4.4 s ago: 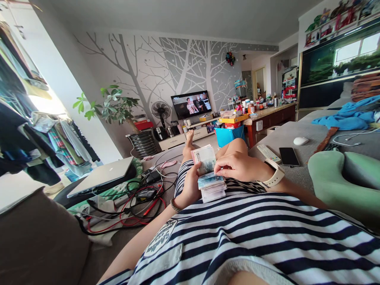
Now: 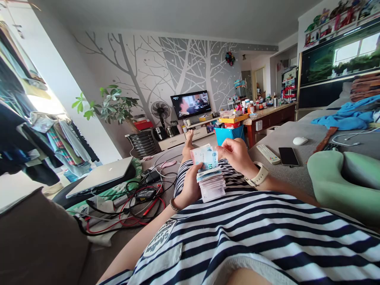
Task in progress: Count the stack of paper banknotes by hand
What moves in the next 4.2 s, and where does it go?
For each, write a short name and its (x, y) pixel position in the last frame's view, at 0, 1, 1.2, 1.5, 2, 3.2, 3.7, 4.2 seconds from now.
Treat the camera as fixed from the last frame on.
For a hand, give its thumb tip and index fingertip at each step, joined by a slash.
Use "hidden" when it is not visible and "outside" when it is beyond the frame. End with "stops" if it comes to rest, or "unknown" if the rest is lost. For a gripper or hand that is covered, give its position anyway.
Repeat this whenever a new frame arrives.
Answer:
right hand: (214, 145)/(226, 155) (208, 156)/(213, 161) (211, 155)/(216, 164) (214, 152)/(219, 166) (212, 151)/(219, 161) stops

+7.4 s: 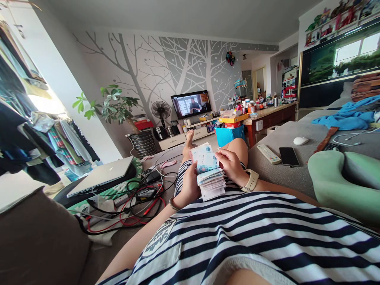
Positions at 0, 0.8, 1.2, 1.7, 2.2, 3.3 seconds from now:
left hand: (201, 161)/(202, 166) (206, 167)/(205, 170) (206, 165)/(205, 171) (203, 159)/(202, 167) (202, 162)/(202, 166) (208, 165)/(203, 169)

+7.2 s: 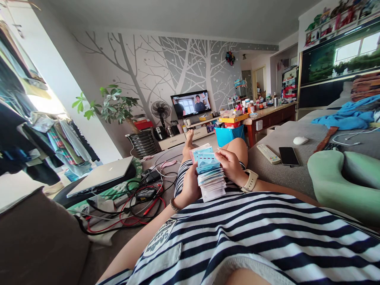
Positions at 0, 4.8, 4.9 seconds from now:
right hand: (214, 153)/(219, 163) (210, 159)/(211, 167) (210, 159)/(211, 169)

